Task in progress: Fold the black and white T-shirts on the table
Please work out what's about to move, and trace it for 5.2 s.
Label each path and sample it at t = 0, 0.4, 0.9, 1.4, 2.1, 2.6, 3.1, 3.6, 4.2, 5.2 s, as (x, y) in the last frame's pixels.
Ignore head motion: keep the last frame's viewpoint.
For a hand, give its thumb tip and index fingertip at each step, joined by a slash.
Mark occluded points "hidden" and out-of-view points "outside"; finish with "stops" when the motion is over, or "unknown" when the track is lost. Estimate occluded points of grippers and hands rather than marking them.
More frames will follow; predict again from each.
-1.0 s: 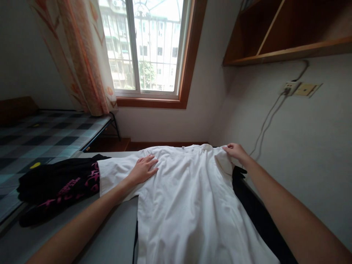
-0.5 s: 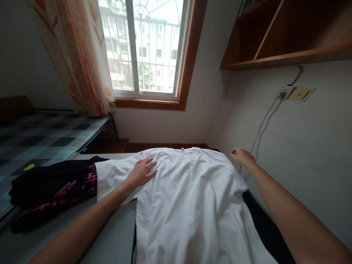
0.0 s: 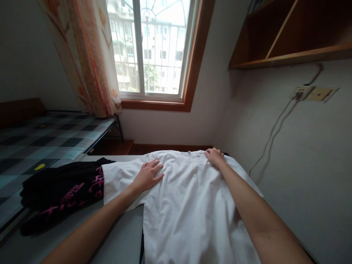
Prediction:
white T-shirt: (193, 205) (190, 199) (193, 203) (195, 205) (195, 206) (192, 214) (192, 223) (201, 226) (206, 236) (203, 221)
left hand: (163, 175)/(164, 167) (162, 172)/(162, 167) (162, 171)/(163, 166) (161, 171)/(163, 166) (161, 172)/(163, 166) (160, 172)/(162, 167) (149, 194)/(153, 186) (143, 244)/(152, 229) (152, 257)/(159, 241) (132, 219)/(137, 208)
right hand: (206, 152)/(206, 153) (208, 141)/(208, 140) (214, 151)/(212, 151) (228, 158)/(231, 162) (227, 154)/(227, 156) (206, 165)/(207, 160) (218, 191)/(215, 183) (260, 227)/(272, 240) (256, 242)/(270, 249) (307, 218)/(294, 221)

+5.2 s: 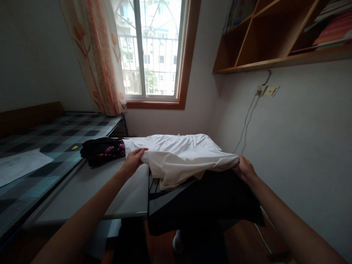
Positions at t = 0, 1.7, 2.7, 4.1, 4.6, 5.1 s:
white T-shirt: (181, 156) (188, 176) (179, 175) stops
black T-shirt with pink lettering: (103, 150) (103, 150) (103, 150) hidden (138, 126) (149, 150)
left hand: (146, 150)/(148, 150) (148, 187)/(141, 193) (162, 165)/(166, 160) unknown
right hand: (235, 153)/(231, 157) (264, 193)/(269, 193) (184, 151)/(187, 146) (185, 150)/(187, 147) (186, 151)/(187, 147) (177, 148)/(176, 144)

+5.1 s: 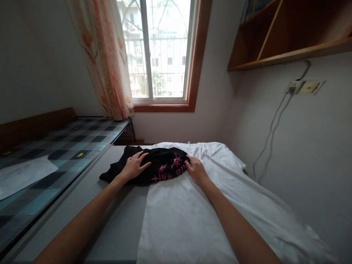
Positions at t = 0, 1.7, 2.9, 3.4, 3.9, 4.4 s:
black T-shirt with pink lettering: (153, 164) (158, 165) (156, 167) (156, 167) (149, 166) (126, 165)
left hand: (150, 163)/(148, 154) (142, 172)/(146, 157) (140, 164)/(141, 157) (147, 169)/(147, 162) (136, 155)/(136, 148) (113, 143)/(113, 135)
right hand: (187, 161)/(186, 156) (202, 159)/(199, 156) (194, 158)/(193, 163) (192, 158)/(191, 162) (184, 154)/(179, 155) (110, 206)/(103, 202)

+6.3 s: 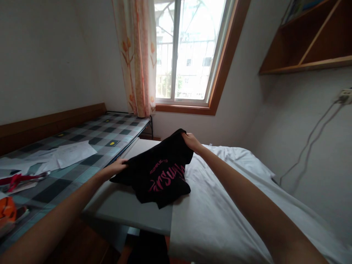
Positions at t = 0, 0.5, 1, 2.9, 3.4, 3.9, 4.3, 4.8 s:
white T-shirt: (215, 197) (215, 197) (215, 197) (215, 197) (215, 197) (215, 197) (215, 197) (212, 152)
black T-shirt with pink lettering: (159, 172) (155, 173) (160, 169) (164, 167) (202, 114) (228, 145) (209, 195) (208, 195)
left hand: (132, 166)/(134, 162) (127, 174)/(128, 168) (103, 149)/(103, 150) (142, 163)/(141, 162) (158, 112)/(157, 104) unknown

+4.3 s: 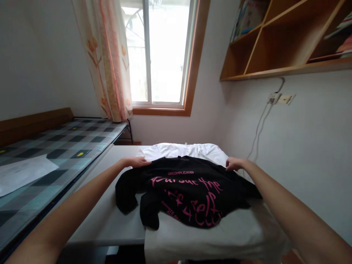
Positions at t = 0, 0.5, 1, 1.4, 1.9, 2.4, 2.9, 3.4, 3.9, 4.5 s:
white T-shirt: (198, 152) (182, 151) (142, 171) stops
black T-shirt with pink lettering: (184, 191) (185, 191) (184, 192) (185, 189) (189, 187) (190, 184) (189, 181) (189, 182) (189, 183) (190, 180)
left hand: (150, 165)/(146, 167) (136, 158)/(136, 157) (157, 157)/(154, 161) (162, 159)/(157, 164) (161, 144)/(159, 145) (167, 140)/(162, 141) (151, 147)/(150, 150) (142, 143)/(138, 142) (152, 148)/(150, 147) (170, 141)/(169, 140)
right hand: (229, 172)/(227, 171) (205, 167)/(204, 164) (210, 162)/(208, 160) (220, 151)/(219, 150) (221, 146)/(222, 147) (215, 144)/(216, 141) (208, 151)/(207, 148) (208, 151)/(207, 149) (200, 146)/(200, 145) (204, 134)/(205, 133)

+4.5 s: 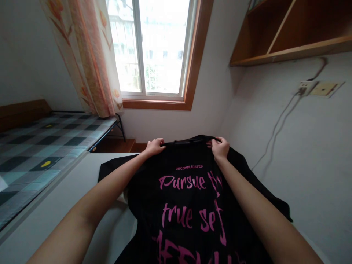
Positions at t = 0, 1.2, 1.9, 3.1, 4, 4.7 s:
black T-shirt with pink lettering: (193, 207) (189, 208) (189, 208) (196, 224) (193, 223) (194, 221)
left hand: (165, 146)/(164, 145) (160, 170)/(162, 163) (154, 182)/(157, 177) (102, 236)/(116, 203) (113, 253)/(127, 223) outside/(133, 223)

